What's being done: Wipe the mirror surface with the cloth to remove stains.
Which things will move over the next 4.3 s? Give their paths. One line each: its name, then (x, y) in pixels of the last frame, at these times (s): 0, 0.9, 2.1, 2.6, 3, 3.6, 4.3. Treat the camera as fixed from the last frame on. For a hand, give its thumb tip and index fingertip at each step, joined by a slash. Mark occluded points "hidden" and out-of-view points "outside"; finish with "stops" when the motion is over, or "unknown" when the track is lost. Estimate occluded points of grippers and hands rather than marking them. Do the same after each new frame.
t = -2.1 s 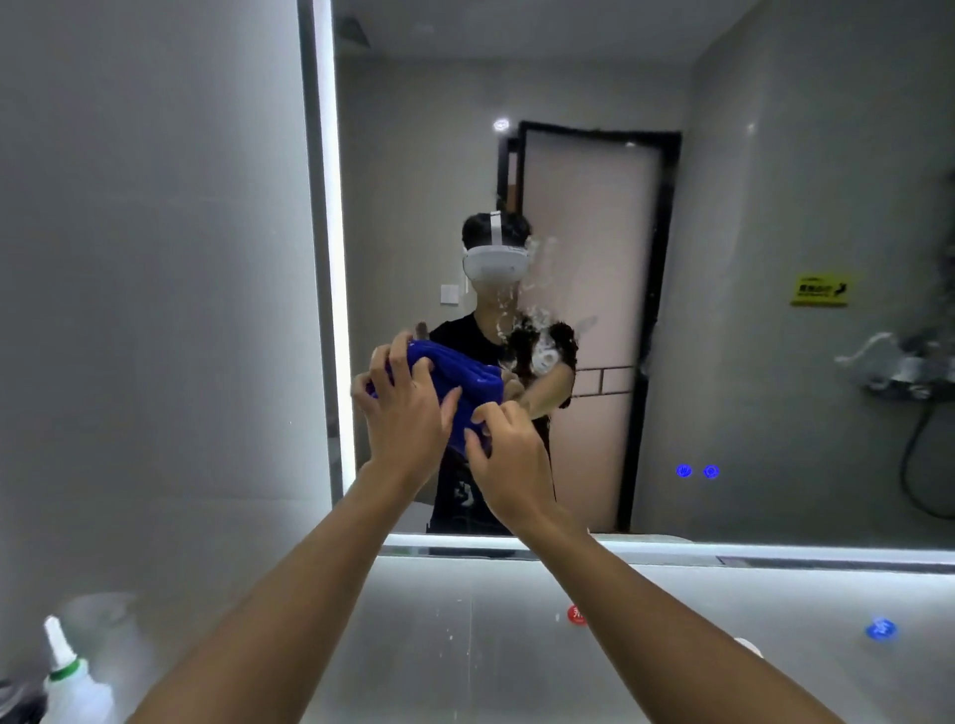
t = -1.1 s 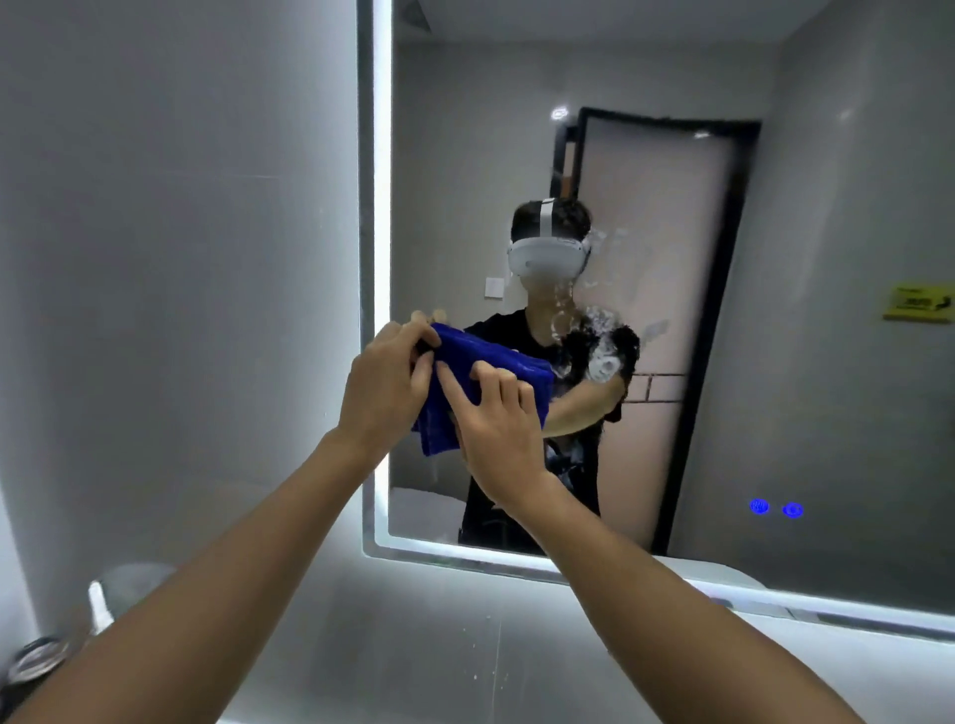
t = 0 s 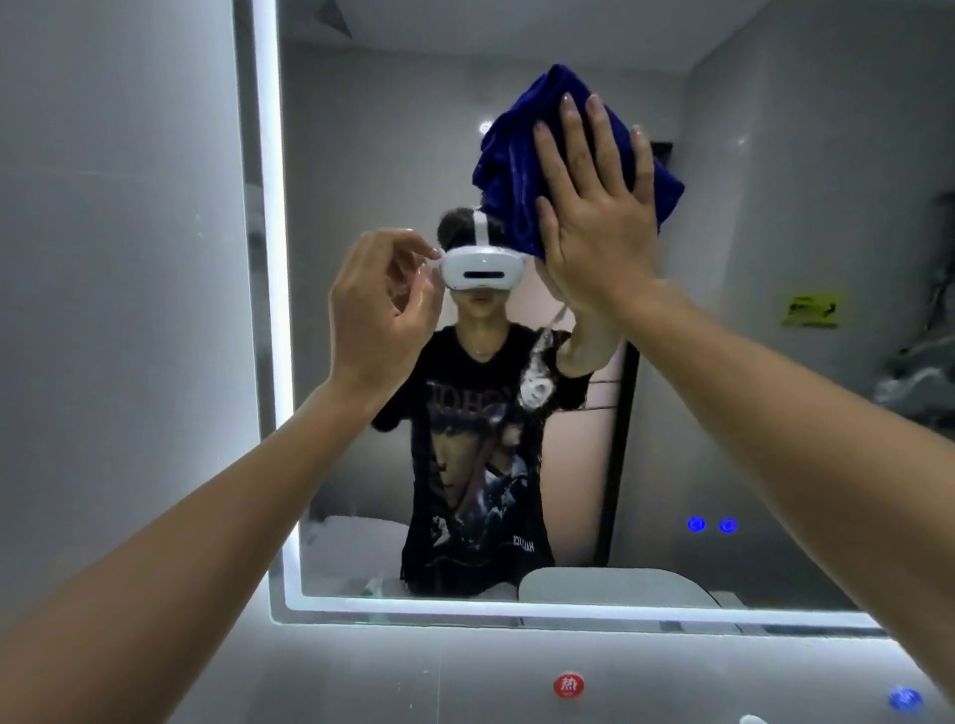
blue cloth: (567, 161) (506, 519) (553, 479) (658, 325) (737, 258) (666, 420) outside
left hand: (429, 259)/(421, 249) (431, 425)/(432, 425) (459, 430)/(463, 426) (543, 427)/(546, 414) (565, 437)/(568, 422) (662, 452)/(658, 425) (866, 439)/(848, 425)
right hand: (545, 192)/(552, 120) (504, 540)/(468, 511) (540, 503)/(524, 463) (642, 344)/(640, 292) (712, 284)/(746, 226) (654, 448)/(650, 402) outside

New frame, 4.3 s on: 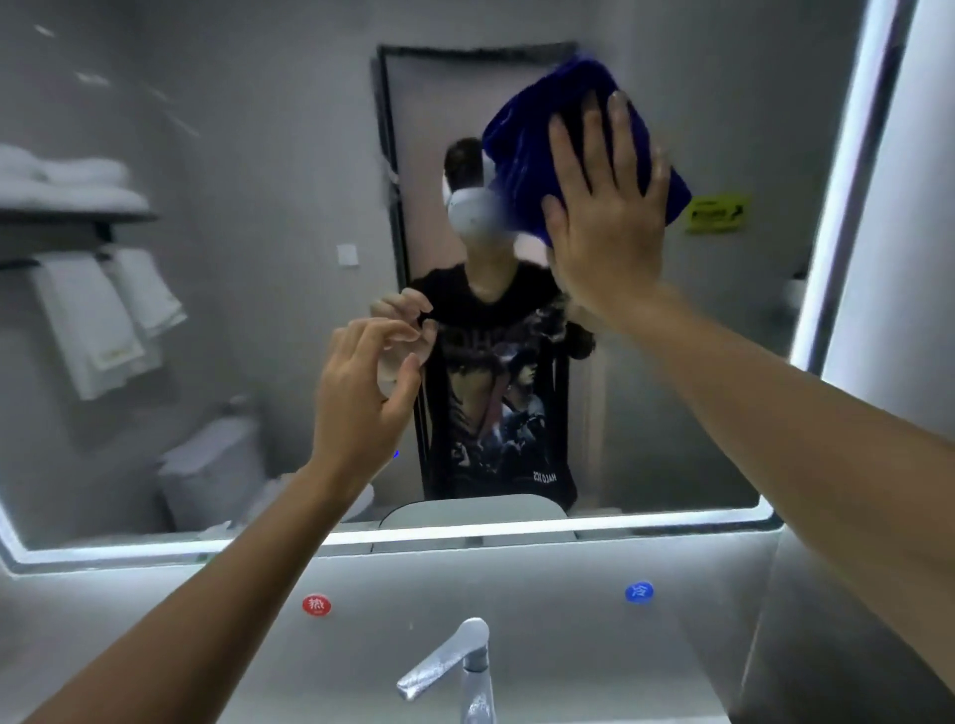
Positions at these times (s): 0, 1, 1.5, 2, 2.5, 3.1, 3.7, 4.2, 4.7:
blue cloth: (575, 152) (679, 138) (653, 382) (706, 306) (772, 273) (723, 389) (505, 199) (480, 192) (487, 157)
left hand: (410, 355)/(410, 343) (492, 339)/(493, 322) (571, 401)/(571, 389) (639, 362)/(642, 346) (677, 379)/(684, 365) (640, 469)/(646, 455) (513, 233)/(522, 201) (529, 217)/(492, 158) (552, 203)/(534, 125)
right hand: (555, 192)/(568, 118) (662, 173)/(684, 101) (642, 406)/(642, 364) (698, 319)/(697, 275) (765, 296)/(777, 248) (709, 408)/(716, 362) (488, 237)/(507, 166) (550, 211)/(528, 154) (625, 213)/(612, 161)

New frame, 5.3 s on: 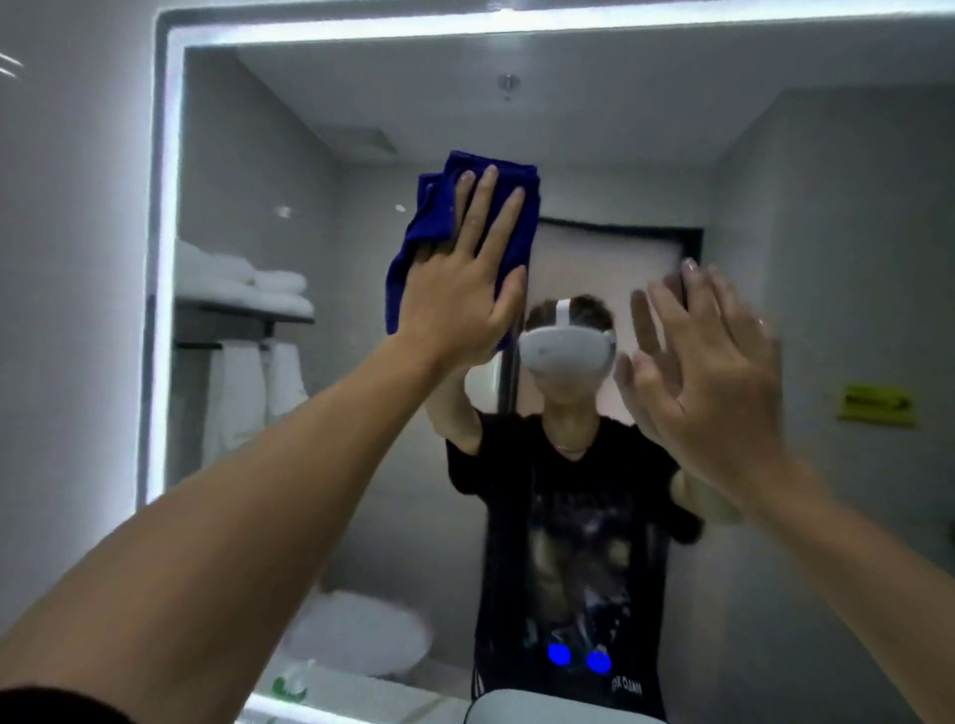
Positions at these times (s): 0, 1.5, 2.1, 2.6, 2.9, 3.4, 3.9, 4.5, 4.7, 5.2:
blue cloth: (463, 239) (486, 295) (227, 423) (471, 377) (739, 451) (686, 493) (378, 513) (289, 638) (296, 681) (401, 520)
left hand: (514, 265)/(506, 192) (528, 348)/(538, 275) (278, 428)/(252, 367) (535, 403)/(526, 340) (820, 531)/(843, 457) (726, 563)/(764, 505) (416, 539)/(424, 487) (334, 660)/(326, 611) (341, 697)/(337, 642) (453, 536)/(446, 484)
right hand: (646, 346)/(666, 282) (614, 316)/(625, 284) (469, 401)/(472, 359) (623, 427)/(645, 370) (887, 491)/(924, 429) (810, 545)/(837, 486) (552, 543)/(557, 487) (452, 608)/(448, 556) (462, 637)/(456, 584) (528, 560)/(534, 506)

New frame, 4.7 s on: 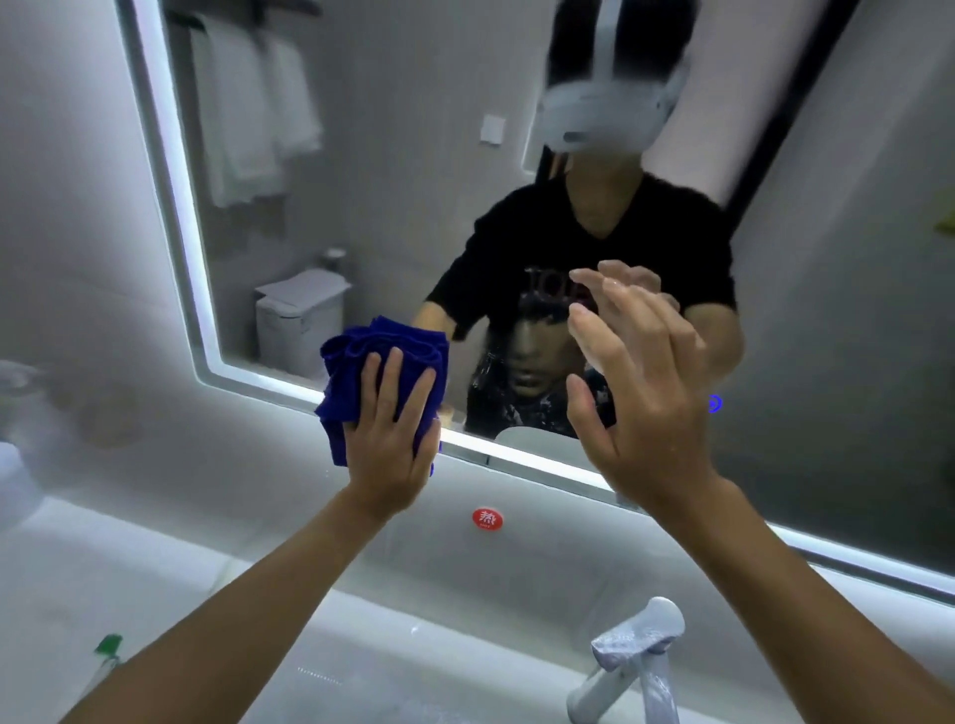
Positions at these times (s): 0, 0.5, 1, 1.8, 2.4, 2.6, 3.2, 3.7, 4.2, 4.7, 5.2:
blue cloth: (384, 388) (523, 226) (529, 412) (611, 437) (733, 499) (814, 489) (850, 484) outside outside outside (892, 534)
left hand: (428, 407)/(424, 359) (589, 253)/(588, 184) (576, 439)/(578, 388) (655, 457)/(643, 401) (762, 512)/(770, 466) (872, 542)/(893, 499) (857, 518)/(877, 456) (904, 502)/(938, 467) (951, 593)/outside (919, 610)/(911, 594) (689, 533)/(692, 519)
right hand: (584, 363)/(584, 308) (705, 282)/(729, 215) (676, 401)/(690, 343) (758, 497)/(779, 443) (809, 553)/(831, 512) (896, 564)/(912, 524) (775, 475)/(843, 455) (942, 459)/outside outside outside (811, 525)/(881, 495)

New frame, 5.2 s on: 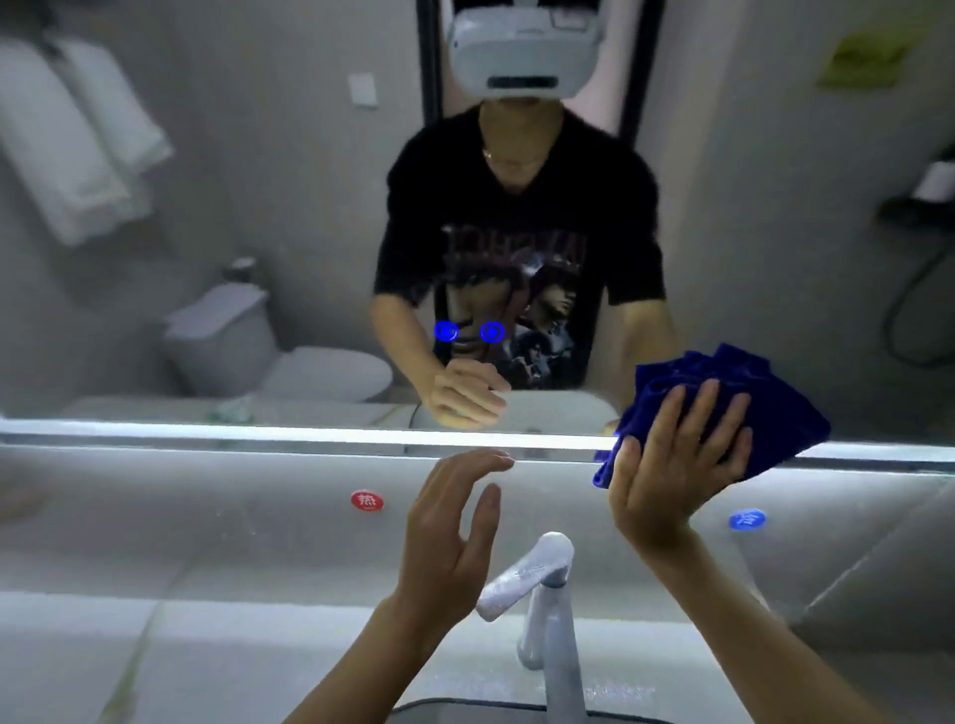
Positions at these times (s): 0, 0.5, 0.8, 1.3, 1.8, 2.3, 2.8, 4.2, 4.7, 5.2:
blue cloth: (712, 418) (548, 419) (377, 412) (73, 393) outside outside outside outside outside outside
left hand: (491, 474)/(506, 457) (363, 487)/(382, 471) (213, 478)/(227, 456) outside outside unknown
right hand: (647, 428)/(692, 381) (504, 450)/(487, 405) (359, 456)/(315, 414) (57, 455)/outside outside outside outside outside outside outside

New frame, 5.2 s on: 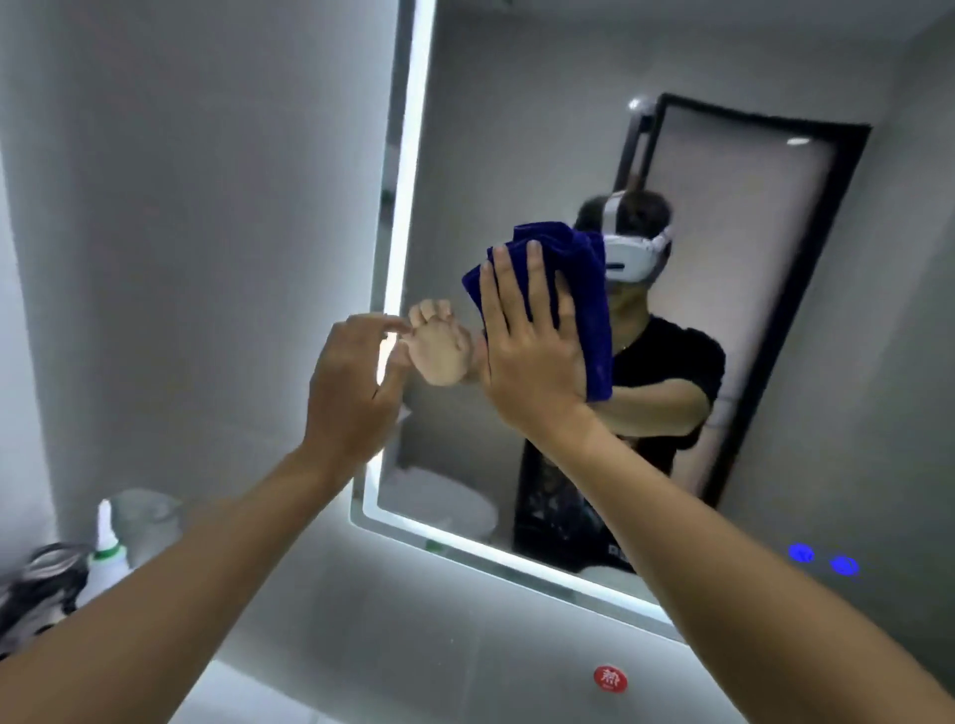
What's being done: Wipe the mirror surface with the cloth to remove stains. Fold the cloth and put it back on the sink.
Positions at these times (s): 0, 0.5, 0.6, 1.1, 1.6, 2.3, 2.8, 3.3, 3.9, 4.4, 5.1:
blue cloth: (545, 302) (529, 322) (589, 322) outside outside outside (639, 555) (410, 479) (417, 509) (468, 698) outside
left hand: (401, 340)/(404, 330) (475, 353)/(472, 337) (544, 357)/(547, 340) outside outside (925, 648)/(931, 648) (528, 547)/(533, 540) (245, 545)/(267, 537) (288, 575)/(305, 573) (381, 625)/(392, 626) outside
right hand: (487, 322)/(500, 261) (493, 356)/(481, 296) (546, 359)/(539, 300) outside outside outside (597, 581)/(588, 525) (397, 522)/(357, 478) (415, 568)/(367, 537) (503, 671)/(469, 624) outside

